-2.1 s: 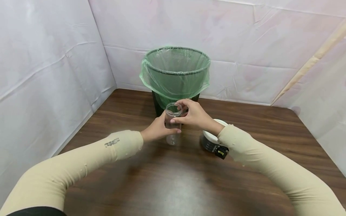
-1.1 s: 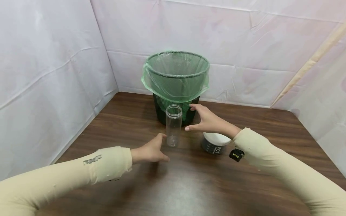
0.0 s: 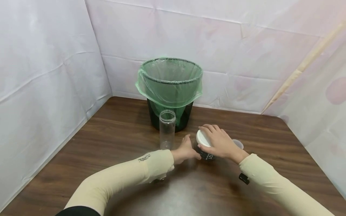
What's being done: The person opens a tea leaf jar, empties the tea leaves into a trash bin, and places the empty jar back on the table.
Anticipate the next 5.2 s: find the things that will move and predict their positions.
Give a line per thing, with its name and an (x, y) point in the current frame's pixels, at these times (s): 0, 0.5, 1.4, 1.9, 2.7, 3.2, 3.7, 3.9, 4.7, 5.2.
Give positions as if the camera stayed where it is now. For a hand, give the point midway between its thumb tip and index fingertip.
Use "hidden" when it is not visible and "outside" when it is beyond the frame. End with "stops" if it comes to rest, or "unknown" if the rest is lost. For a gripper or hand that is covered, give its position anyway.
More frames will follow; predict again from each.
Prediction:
clear plastic tea jar: (204, 152) (203, 152) (202, 153) (200, 159) (202, 154) (202, 157) (200, 154) stops
left hand: (195, 147) (204, 142) (205, 143) (206, 151) (204, 144) (206, 146) (205, 144) stops
right hand: (198, 137) (195, 134) (196, 135) (197, 145) (190, 134) (191, 140) (192, 134) (192, 131) (192, 132) (194, 137)

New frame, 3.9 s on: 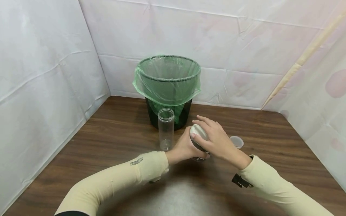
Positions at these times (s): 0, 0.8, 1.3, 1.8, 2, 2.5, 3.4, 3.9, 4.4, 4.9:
white jar lid: (201, 134) (200, 133) (202, 135) (203, 137) (206, 138) (207, 133) (202, 137) (202, 142) (204, 143) (204, 147)
left hand: (203, 142) (203, 141) (204, 141) (205, 143) (205, 143) (206, 143) (201, 144) (199, 146) (200, 149) (200, 150)
right hand: (191, 129) (191, 130) (193, 135) (195, 138) (197, 140) (198, 131) (195, 135) (197, 144) (197, 140) (200, 150)

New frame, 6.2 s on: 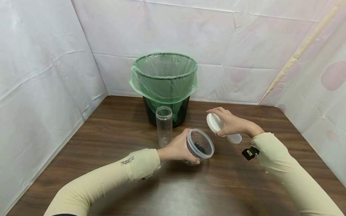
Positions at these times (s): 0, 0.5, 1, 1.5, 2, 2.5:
clear plastic tea jar: (198, 147) (198, 147) (197, 147) (198, 147) (200, 144) (200, 121)
white jar lid: (216, 124) (215, 128) (212, 132) (211, 134) stops
left hand: (197, 147) (196, 147) (196, 147) (196, 148) (198, 144) (199, 122)
right hand: (212, 124) (210, 127) (208, 132) (207, 134) (205, 129) (207, 95)

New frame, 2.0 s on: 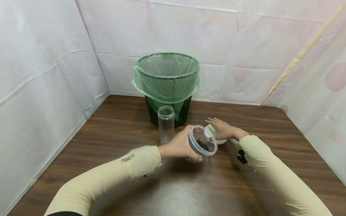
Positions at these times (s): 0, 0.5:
clear plastic tea jar: (201, 144) (202, 121)
left hand: (200, 144) (201, 122)
right hand: (207, 129) (209, 95)

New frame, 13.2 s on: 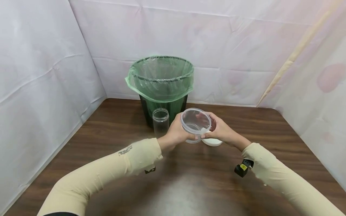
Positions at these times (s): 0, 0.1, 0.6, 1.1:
clear plastic tea jar: (195, 125) (194, 127) (192, 131) (190, 133)
left hand: (193, 127) (192, 128) (188, 133) (187, 135)
right hand: (199, 126) (198, 128) (196, 132) (194, 133)

